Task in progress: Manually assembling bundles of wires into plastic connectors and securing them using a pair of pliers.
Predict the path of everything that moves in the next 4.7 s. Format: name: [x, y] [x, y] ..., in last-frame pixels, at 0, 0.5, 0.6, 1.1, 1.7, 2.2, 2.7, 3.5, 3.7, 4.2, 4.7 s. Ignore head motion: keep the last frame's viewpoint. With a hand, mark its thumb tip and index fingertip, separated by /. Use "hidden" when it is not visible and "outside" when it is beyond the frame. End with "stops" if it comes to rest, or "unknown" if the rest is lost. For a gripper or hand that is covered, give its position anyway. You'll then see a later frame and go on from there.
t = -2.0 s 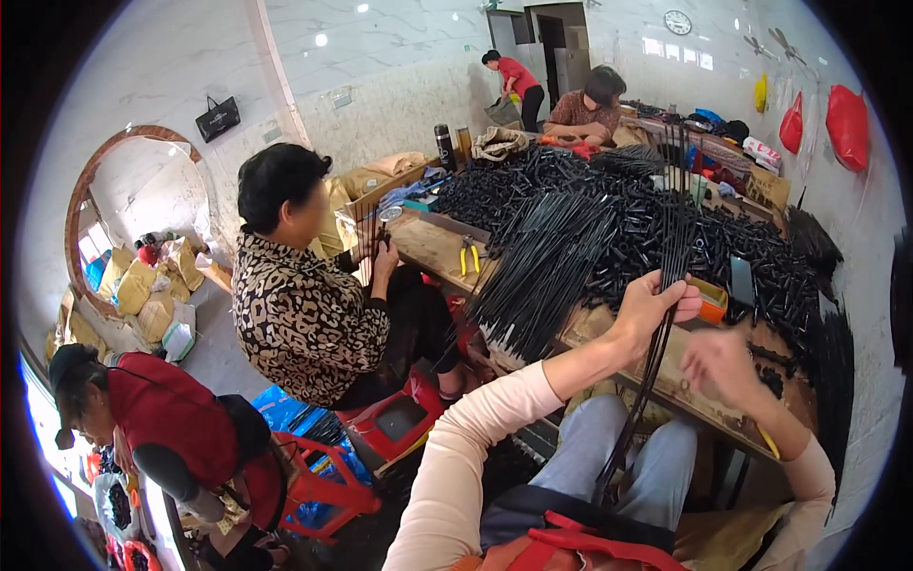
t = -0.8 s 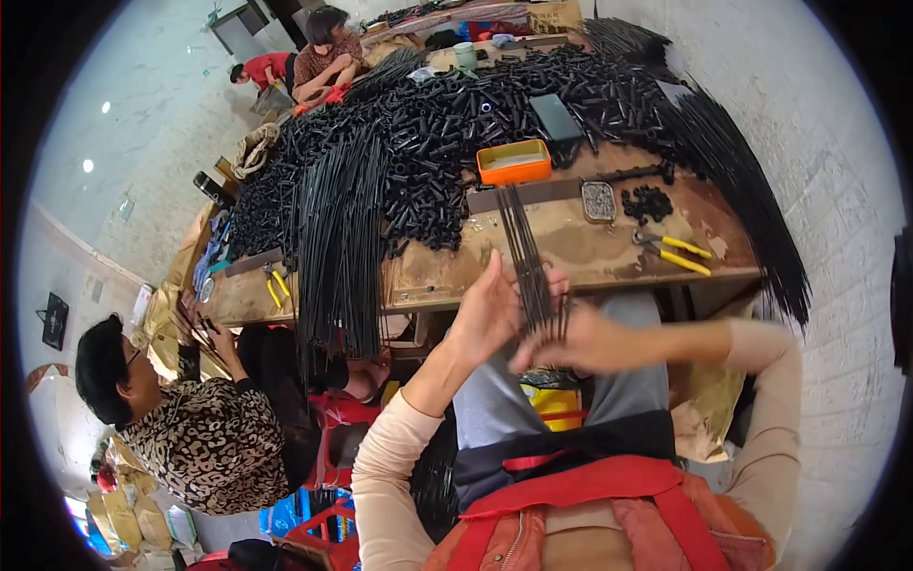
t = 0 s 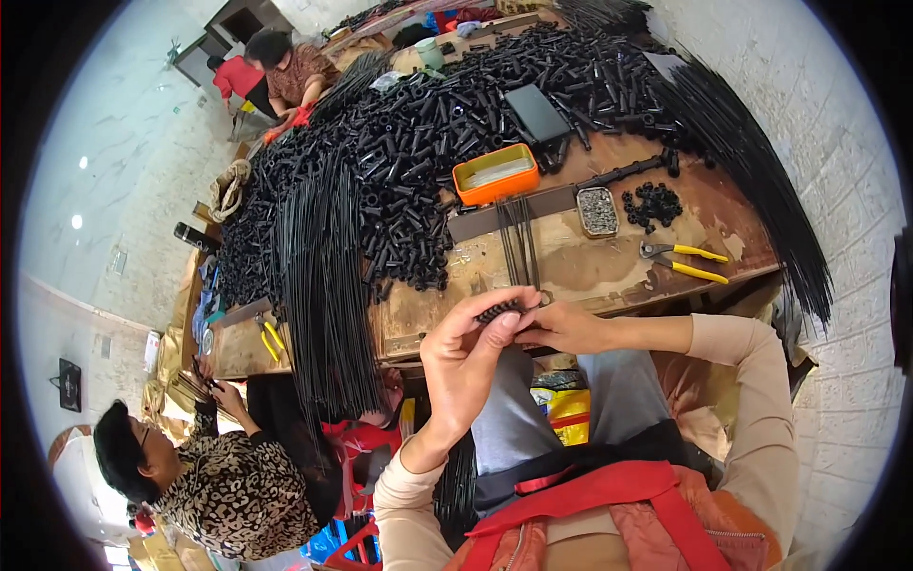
bundle of black metal ribs: [519, 271] [521, 295] [523, 296] [521, 298] [521, 289] [521, 288] [520, 290] [507, 271] [509, 263] [513, 295] [516, 310]
left hand: [513, 317]/[516, 293] [514, 326]/[515, 294] [512, 324]/[510, 292] [506, 326]/[505, 297] [517, 326]/[514, 299] [518, 329]/[518, 303] [521, 329]/[525, 301] [533, 329]/[536, 294] [535, 332]/[538, 292] [524, 294]/[523, 259] [506, 269]/[509, 247]
right hand: [524, 346]/[501, 325] [518, 233]/[535, 233] [515, 232]/[532, 228] [514, 225]/[530, 233] [522, 234]/[535, 230] [522, 230]/[531, 224] [536, 225]/[547, 223] [516, 196]/[521, 190] [496, 166]/[500, 166] [502, 172]/[494, 167] [584, 266]/[518, 258]

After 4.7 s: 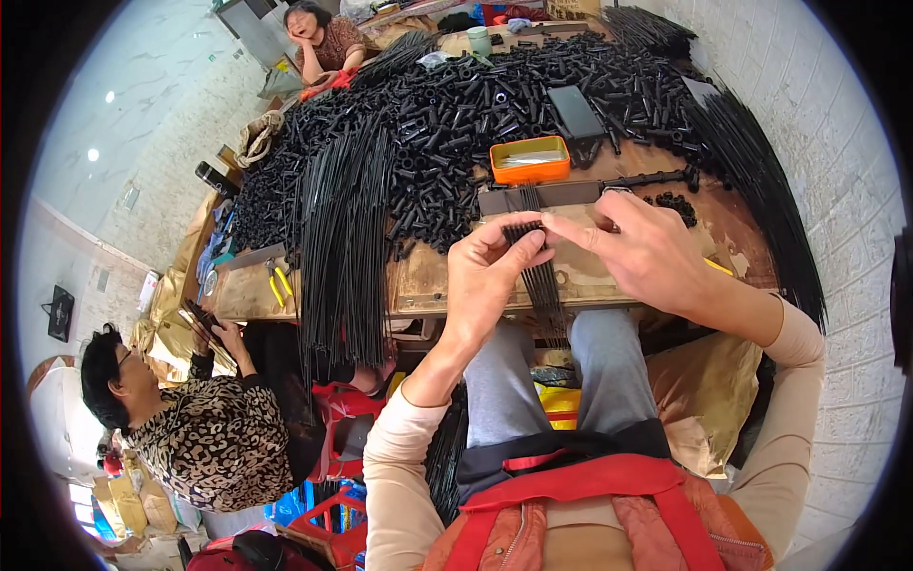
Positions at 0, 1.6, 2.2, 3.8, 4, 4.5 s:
thin silver wire: [559, 226] [543, 227] [545, 235] [558, 238] [539, 259] [571, 347]
left hand: [537, 234]/[541, 216] [529, 242]/[536, 221] [536, 250]/[543, 224] [540, 274]/[543, 246] [542, 318]/[541, 265] [537, 304]/[569, 265]
right hand: [606, 242]/[552, 221] [581, 242]/[566, 224] [578, 250]/[563, 227] [567, 204]/[551, 184] [568, 162]/[564, 152] [535, 156]/[537, 156]

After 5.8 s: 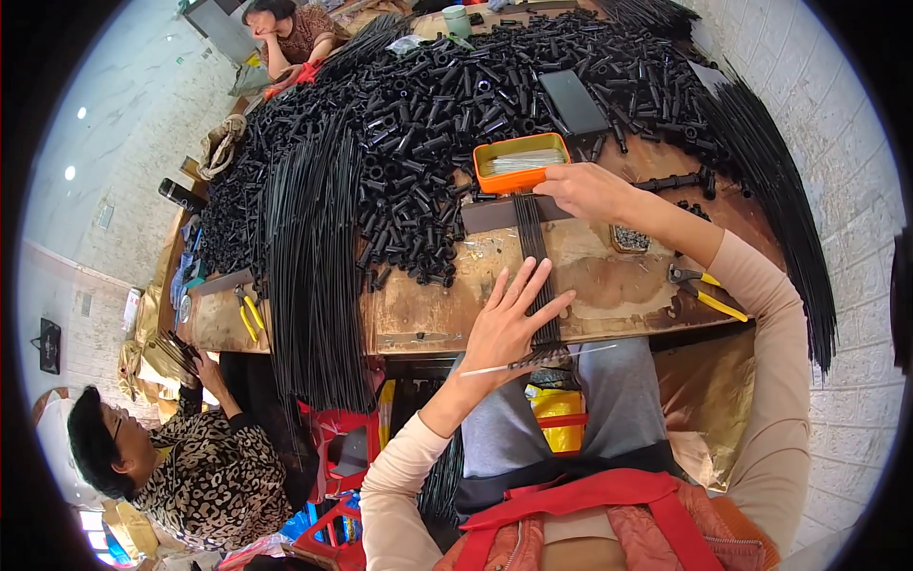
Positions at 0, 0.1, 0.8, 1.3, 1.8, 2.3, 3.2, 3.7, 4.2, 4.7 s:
bundle of black metal ribs: [539, 283] [540, 278] [538, 275] [536, 271] [537, 274] [546, 307] [544, 305] [542, 304] [613, 195] [591, 235]
thin silver wire: [539, 361] [535, 343] [564, 327] [580, 329] [582, 337] [570, 423] [554, 403] [545, 392] hidden hidden
left hand: [559, 349]/[574, 292] [561, 350]/[578, 292] [561, 350]/[579, 292] [559, 349]/[578, 290] [560, 353]/[578, 286] [530, 335]/[577, 295] unknown
right hand: [561, 199]/[541, 191] [556, 195]/[540, 190] [559, 194]/[554, 189] [554, 189]/[551, 182] [535, 150]/[533, 152] [564, 191]/[552, 190] [548, 192]/[545, 187] [583, 290]/[550, 255] [612, 206]/[593, 213] [705, 328]/[733, 251]

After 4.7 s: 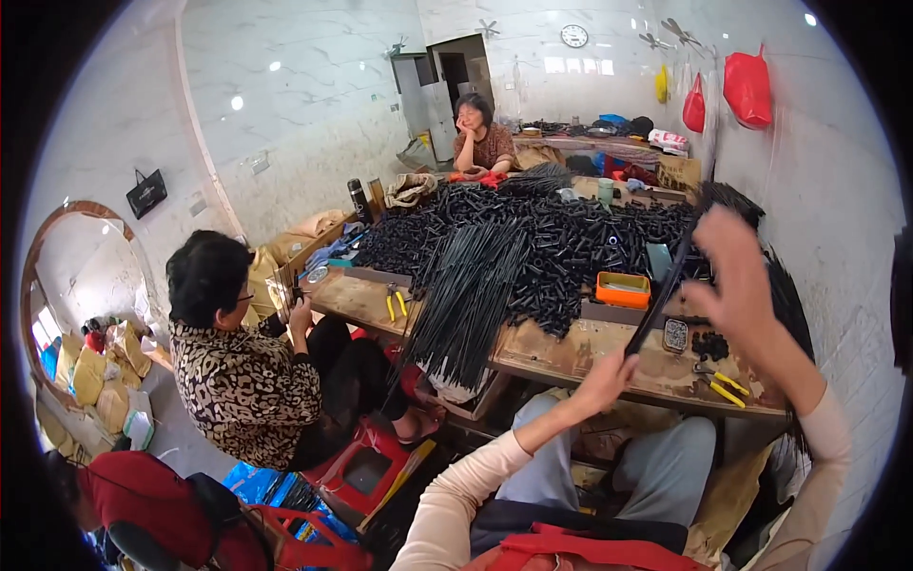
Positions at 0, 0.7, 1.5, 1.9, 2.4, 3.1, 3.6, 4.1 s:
bundle of black metal ribs: [656, 307] [658, 392] [636, 425] [628, 424] [630, 422] [621, 424] [616, 426] [617, 412]
short black plastic connector: hidden hidden hidden hidden [580, 293] [584, 297] [578, 356] hidden
left hand: [638, 359]/[634, 365] [638, 437]/[646, 419] [598, 367]/[601, 363] [564, 264]/[566, 262] [572, 296]/[574, 293] [593, 308]/[591, 304] [587, 359]/[580, 351] [645, 341]/[649, 346]
right hand: [685, 275]/[685, 248] [672, 353]/[653, 375] [638, 406]/[637, 408] [622, 415]/[622, 416] [625, 411]/[626, 412] [617, 412]/[614, 419] [614, 407]/[613, 414] [643, 405]/[610, 409]

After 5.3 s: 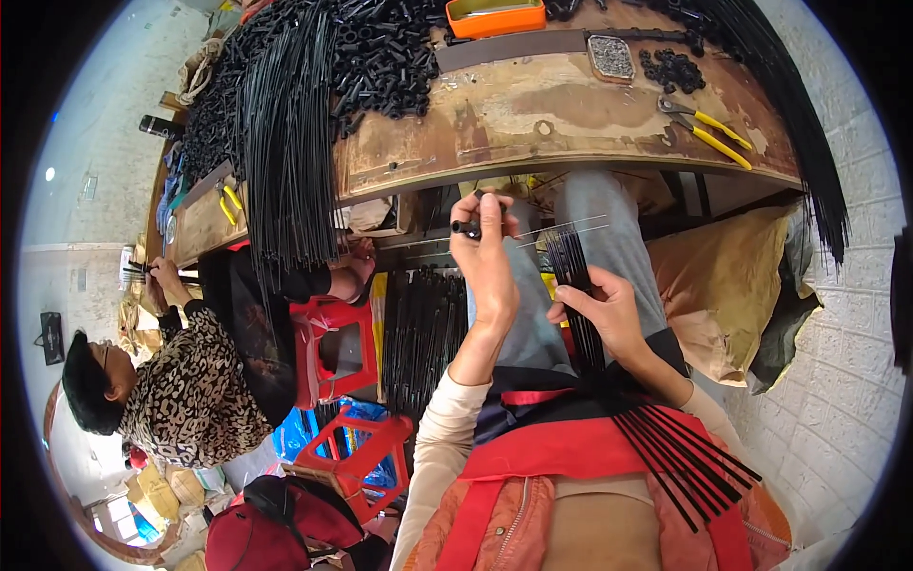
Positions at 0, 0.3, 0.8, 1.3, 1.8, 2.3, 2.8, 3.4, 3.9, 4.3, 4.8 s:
short black plastic connector: [481, 197] [478, 195] [520, 217] [529, 220] [528, 223] [528, 224] [520, 233] stops
long black plastic connector: [468, 228] [463, 229] [482, 240] [488, 242] [488, 246] [485, 249] [480, 261] [480, 266] [484, 266] [496, 273] [486, 200]
left hand: [491, 198]/[496, 201] [486, 197]/[492, 199] [513, 225]/[523, 216] [522, 227]/[530, 222] [523, 229]/[533, 223] [523, 232]/[532, 226] [513, 243]/[523, 229] [528, 256]/[524, 229] [521, 255]/[526, 232] [522, 256]/[539, 243] [516, 190]/[531, 155]
right hand: [561, 290]/[556, 287] [559, 289]/[555, 286] [566, 287]/[561, 287] [565, 285]/[561, 283] [565, 286]/[561, 285] [564, 288]/[559, 285] [556, 289]/[554, 286] [555, 278]/[549, 269] [553, 273]/[543, 273] stops

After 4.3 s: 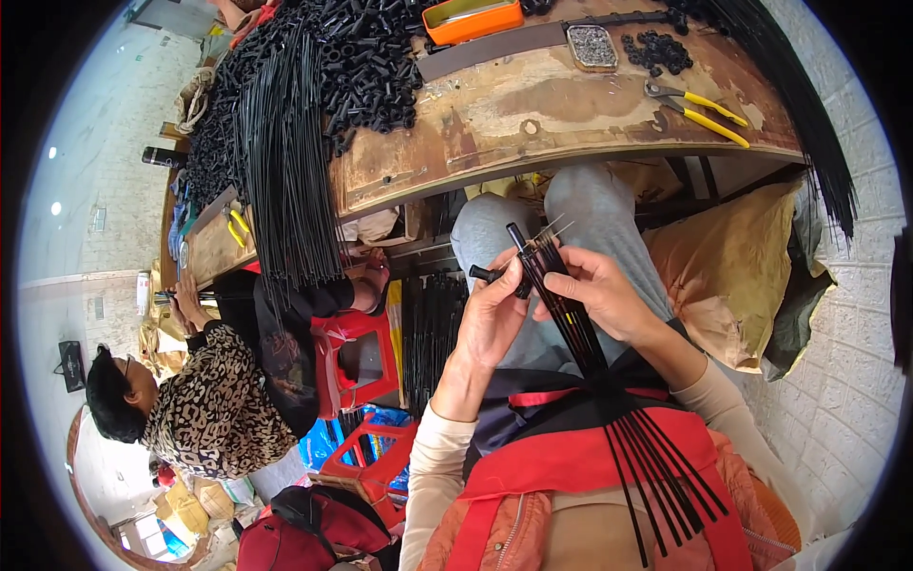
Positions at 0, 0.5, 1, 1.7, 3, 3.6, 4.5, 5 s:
bundle of black metal ribs: [596, 374] [594, 374] [593, 370] [596, 375] [596, 376] [597, 376] [533, 295] [528, 291]
thin silver wire: [545, 241] [545, 238] [547, 239] [551, 237] [543, 240] [545, 242] [526, 214] [516, 207]
thin silver wire: [539, 233] [540, 231] [541, 230] [542, 231] [540, 234] [539, 237] [518, 210] [510, 203]
long black plastic connector: [492, 277] [472, 207] [503, 205] [509, 207] [498, 217] [505, 222] [467, 202] [462, 201]
left hand: [516, 258]/[533, 244] [498, 194]/[514, 156] [514, 220]/[502, 204] [517, 219]/[513, 191] [510, 258]/[475, 195] [514, 261]/[503, 202] [486, 242]/[483, 217] [481, 245]/[481, 208]
right hand: [550, 276]/[536, 273] [548, 278]/[536, 275] [548, 276]/[536, 272] [553, 273]/[538, 268] [543, 279]/[526, 271] [550, 282]/[531, 277] [521, 258]/[514, 255] [520, 252]/[510, 248]

